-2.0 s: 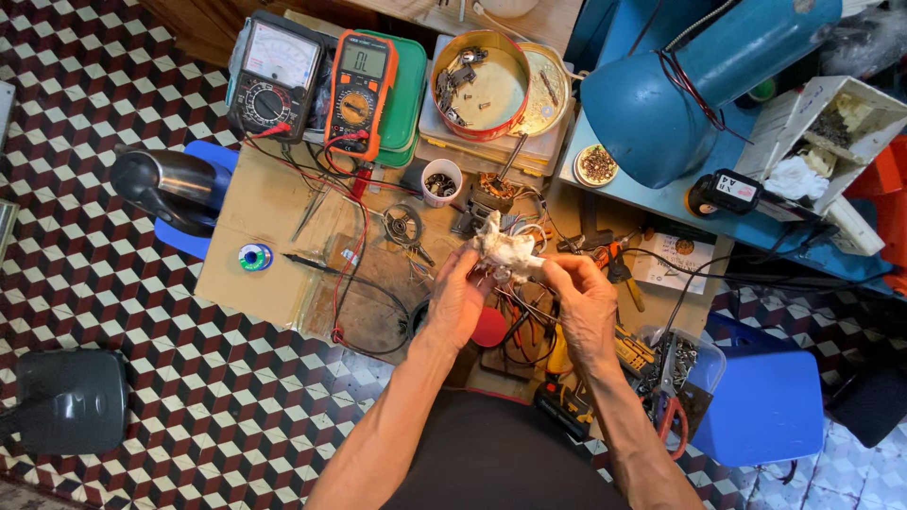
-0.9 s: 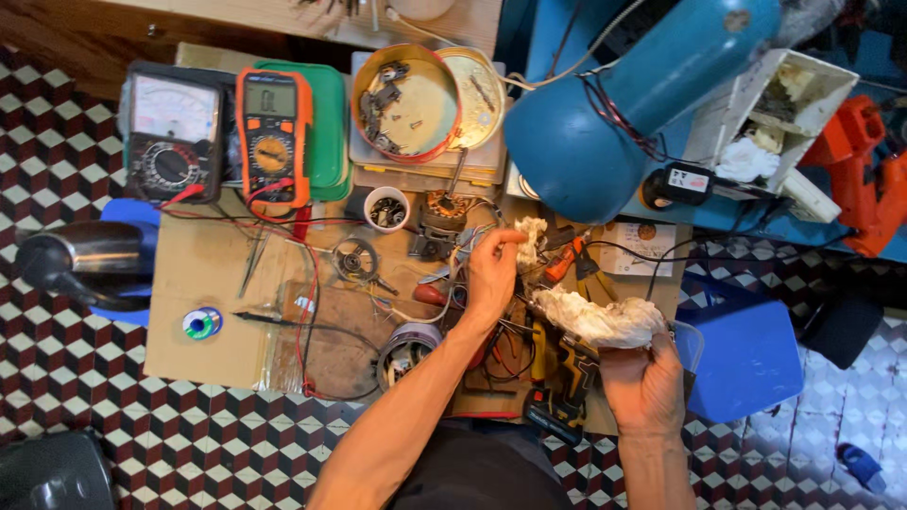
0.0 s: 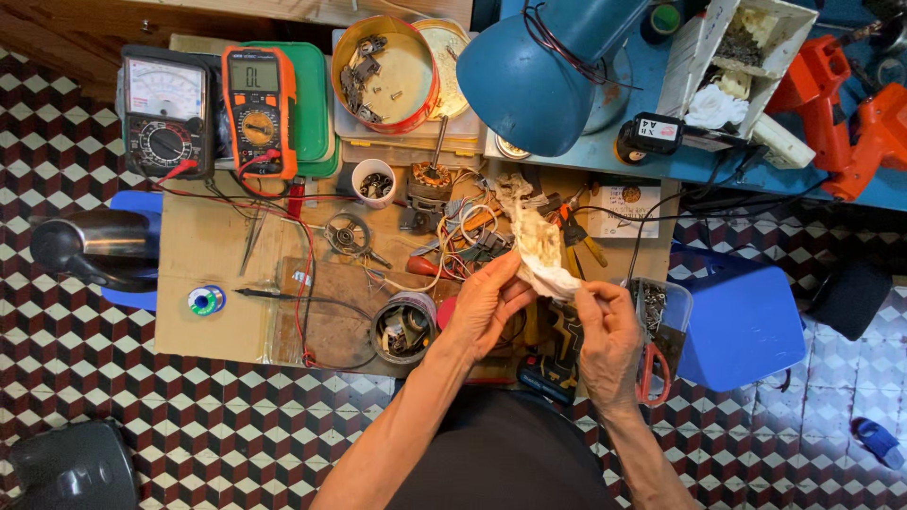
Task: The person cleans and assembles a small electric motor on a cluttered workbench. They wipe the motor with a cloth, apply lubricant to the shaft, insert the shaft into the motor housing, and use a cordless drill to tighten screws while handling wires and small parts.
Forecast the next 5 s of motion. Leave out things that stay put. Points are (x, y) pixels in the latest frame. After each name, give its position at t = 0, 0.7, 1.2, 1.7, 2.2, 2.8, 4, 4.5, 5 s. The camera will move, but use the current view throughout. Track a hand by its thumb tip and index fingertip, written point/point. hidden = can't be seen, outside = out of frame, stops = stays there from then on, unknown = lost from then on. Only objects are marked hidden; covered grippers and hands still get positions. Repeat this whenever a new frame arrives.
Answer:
white cloth: (539, 252) (514, 251) (541, 262) (560, 257) (550, 265) (563, 286) (546, 270) (536, 280) (533, 327)
left hand: (509, 258)/(527, 252) (468, 254)/(486, 246) (456, 255)/(466, 244) (530, 260)/(543, 263) (521, 260)/(532, 261) (534, 229)/(564, 246) (544, 287)/(541, 259) (443, 207)/(400, 184) (458, 187)/(404, 163)
right hand: (583, 295)/(579, 287) (586, 293)/(586, 293) (617, 289)/(615, 285) (531, 325)/(538, 313) (539, 299)/(546, 287) (597, 293)/(585, 279) (555, 271)/(548, 266) (561, 269)/(551, 258) (556, 319)/(545, 309)

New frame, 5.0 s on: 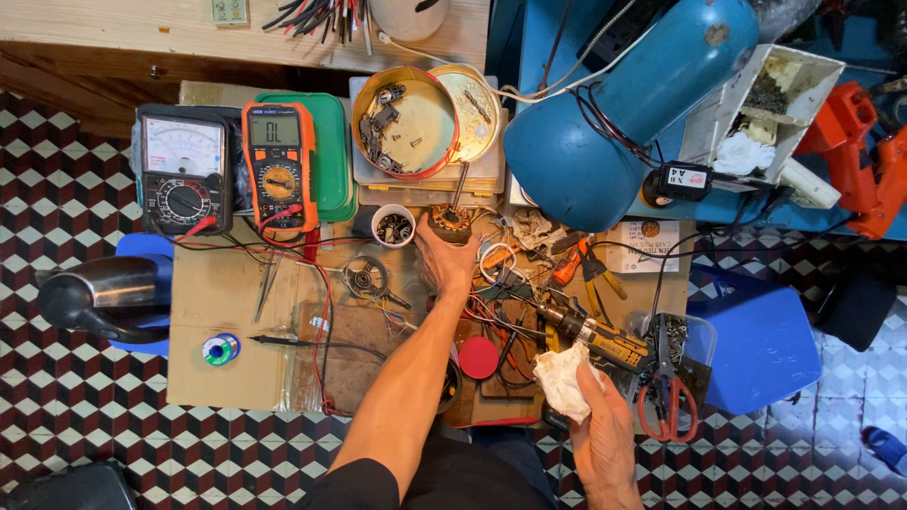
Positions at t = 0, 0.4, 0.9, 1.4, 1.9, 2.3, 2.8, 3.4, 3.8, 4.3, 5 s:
white cloth: (564, 380) (587, 268) (492, 267) (489, 275) (489, 273) (489, 271) (490, 252) (494, 263) (497, 270) (569, 286) hidden
motor housing with copper windings: (451, 225) (465, 247) (468, 255) (469, 258) (466, 250) (466, 252) (466, 242) (463, 247) (465, 248) (470, 245) (473, 240)
metal rotor with shaft: (459, 188) (499, 242) hidden hidden hidden hidden hidden hidden hidden (502, 244) (499, 238)
left hand: (478, 233)/(422, 210) (471, 276)/(458, 219) (461, 286)/(468, 230) (460, 289)/(469, 233) (460, 287)/(467, 225) (460, 287)/(469, 226) (465, 279)/(468, 214) (463, 283)/(469, 217) (459, 285)/(466, 223) (467, 277)/(469, 218) (468, 269)/(467, 214)
right hand: (588, 373)/(575, 359) (592, 280)/(592, 264) (500, 261)/(504, 259) (488, 264)/(494, 267) (485, 266)/(477, 257) (484, 261)/(489, 259) (499, 253)/(506, 245) (488, 259)/(487, 248) (490, 258)/(491, 255) (576, 268)/(569, 260) (560, 279)/(556, 277)

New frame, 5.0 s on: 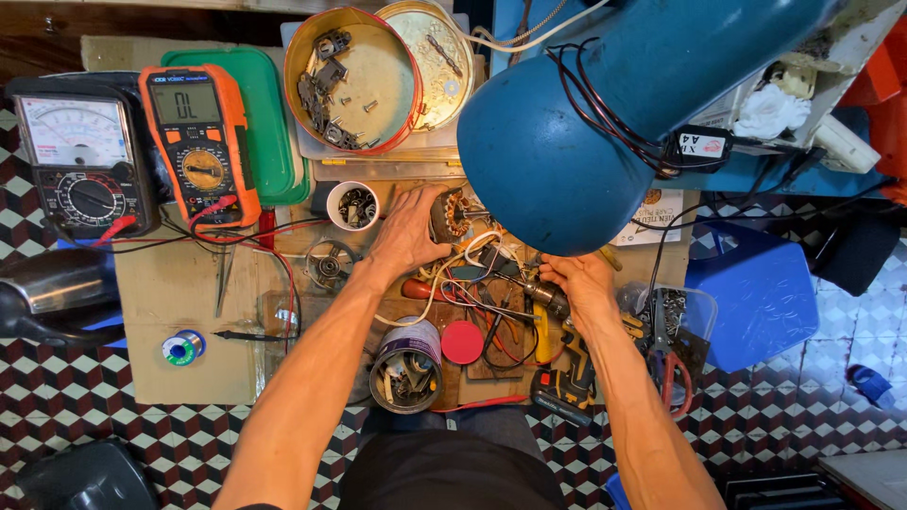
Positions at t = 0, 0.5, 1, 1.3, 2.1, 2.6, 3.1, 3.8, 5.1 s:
motor housing with copper windings: (451, 215) (430, 216) (426, 224) (426, 224) (428, 210) (412, 211) stops
metal rotor with shaft: (479, 214) (465, 209) (445, 222) (445, 222) (517, 246) (498, 258) (474, 253) (413, 261) (493, 309)
left hand: (447, 247)/(443, 185) (449, 243)/(411, 189) (443, 251)/(408, 198) (444, 252)/(410, 197) (442, 242)/(402, 179) (532, 306)/(534, 313) (507, 309)/(509, 318) (442, 317)/(459, 316) (480, 390)/(497, 382)
right hand: (550, 253)/(546, 250) (491, 241)/(498, 240) (461, 217)/(457, 214) (477, 218)/(472, 217) (580, 286)/(569, 279) (550, 320)/(543, 303) (523, 317)/(512, 301) (551, 157)/(560, 153) (546, 253)/(552, 237)

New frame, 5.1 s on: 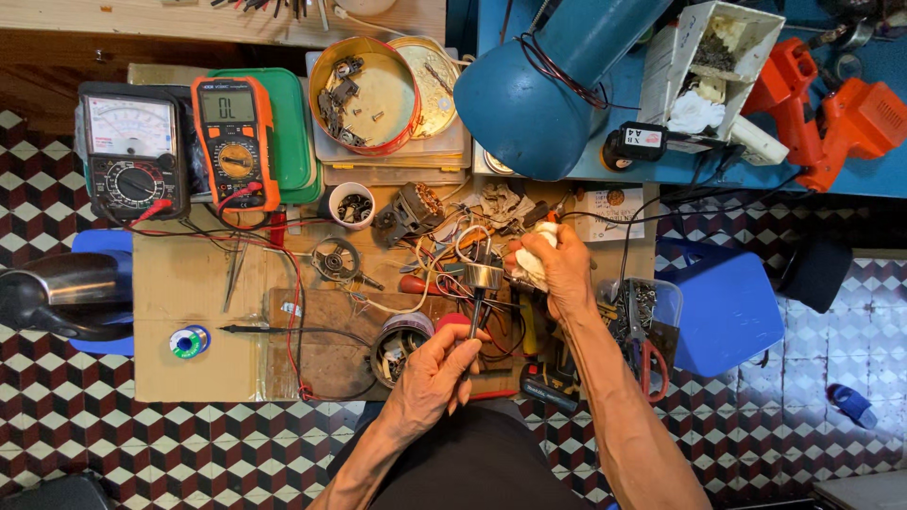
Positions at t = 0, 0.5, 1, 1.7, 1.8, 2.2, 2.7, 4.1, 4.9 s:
white cloth: (533, 255) (518, 254) (510, 254) (529, 284) (531, 288) (542, 311) (543, 328) (529, 292) (534, 301)
metal rotor with shaft: (482, 276) (490, 271) (489, 275) (494, 291) (497, 295) (502, 312) (502, 319) (493, 289) (496, 285)
left hand: (472, 344)/(486, 343) (473, 334)/(487, 334) (469, 332)/(483, 334) (454, 334)/(476, 346) (453, 335)/(478, 347) (454, 344)/(472, 361) (450, 342)/(454, 347) (441, 316)/(430, 312) (440, 301)/(430, 293)
right hand: (526, 235)/(532, 227) (519, 237)/(511, 228) (505, 262)/(511, 241) (534, 268)/(511, 260) (530, 275)/(511, 267) (536, 298)/(522, 289) (538, 314)/(526, 306) (529, 282)/(518, 276) (538, 286)/(527, 271)

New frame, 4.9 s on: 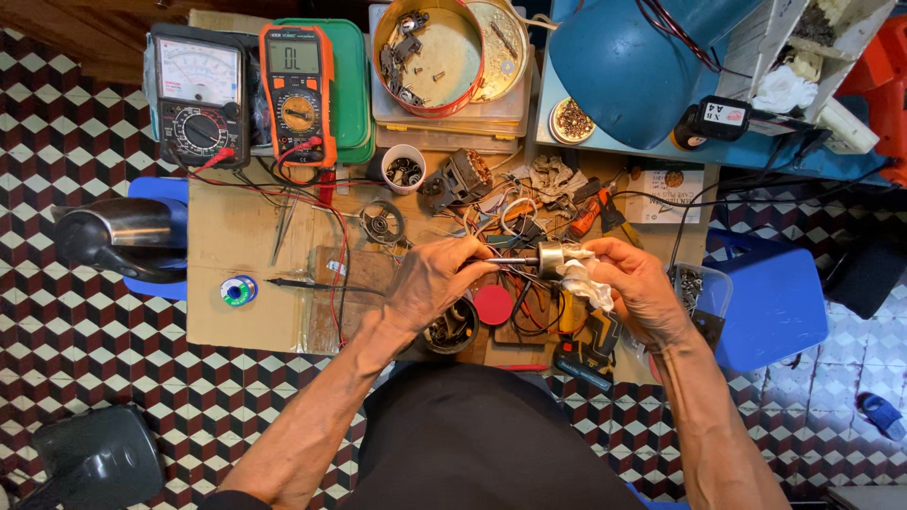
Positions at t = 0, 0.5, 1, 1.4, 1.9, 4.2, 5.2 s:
white cloth: (585, 279) (555, 271) (598, 219) (590, 188) (604, 175) (617, 190) (617, 190)
metal rotor with shaft: (550, 259) (528, 261) (517, 269) (425, 263) (378, 280) hidden (510, 226)
oil bottle with green cap: hidden hidden hidden hidden hidden outside (568, 271)
left hand: (493, 270)/(483, 262) (490, 286)/(487, 276) (496, 319)/(492, 325) (458, 309)/(468, 307) (420, 313)/(430, 305) unknown
right hand: (591, 264)/(580, 248) (570, 255)/(556, 250) (613, 215)/(614, 208) (586, 205)/(584, 180) (587, 209)/(605, 177) outside (548, 301)/(574, 271)

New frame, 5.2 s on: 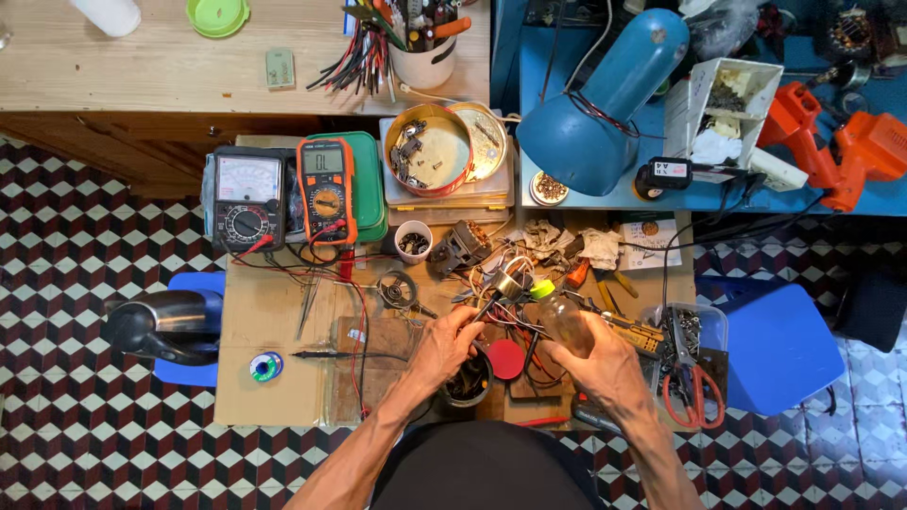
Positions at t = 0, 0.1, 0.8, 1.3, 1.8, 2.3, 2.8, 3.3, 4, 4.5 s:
metal rotor with shaft: (506, 285) (512, 280) (509, 275) (511, 275) (513, 275) (518, 264) (517, 265) (514, 266) (500, 270) (495, 266)
oil bottle with green cap: (563, 319) (570, 309) (575, 308) (573, 311) (578, 306) (552, 330) (552, 331) (550, 332) (663, 216) (678, 102)
left hand: (478, 323)/(482, 322) (479, 316)/(482, 314) (479, 309)/(483, 304) (481, 311)/(485, 306) (485, 310)/(488, 307) (495, 306)/(499, 303) (495, 308)/(499, 306) (495, 308)/(499, 307) (482, 314)/(489, 317) (484, 312)/(491, 314)
right hand: (549, 348)/(569, 320) (560, 339)/(579, 305) (571, 335)/(587, 294) (571, 337)/(586, 300) (572, 334)/(591, 293) (549, 359)/(557, 313) (551, 359)/(558, 319) (548, 360)/(554, 318) (640, 219)/(672, 200) (654, 110)/(704, 76)

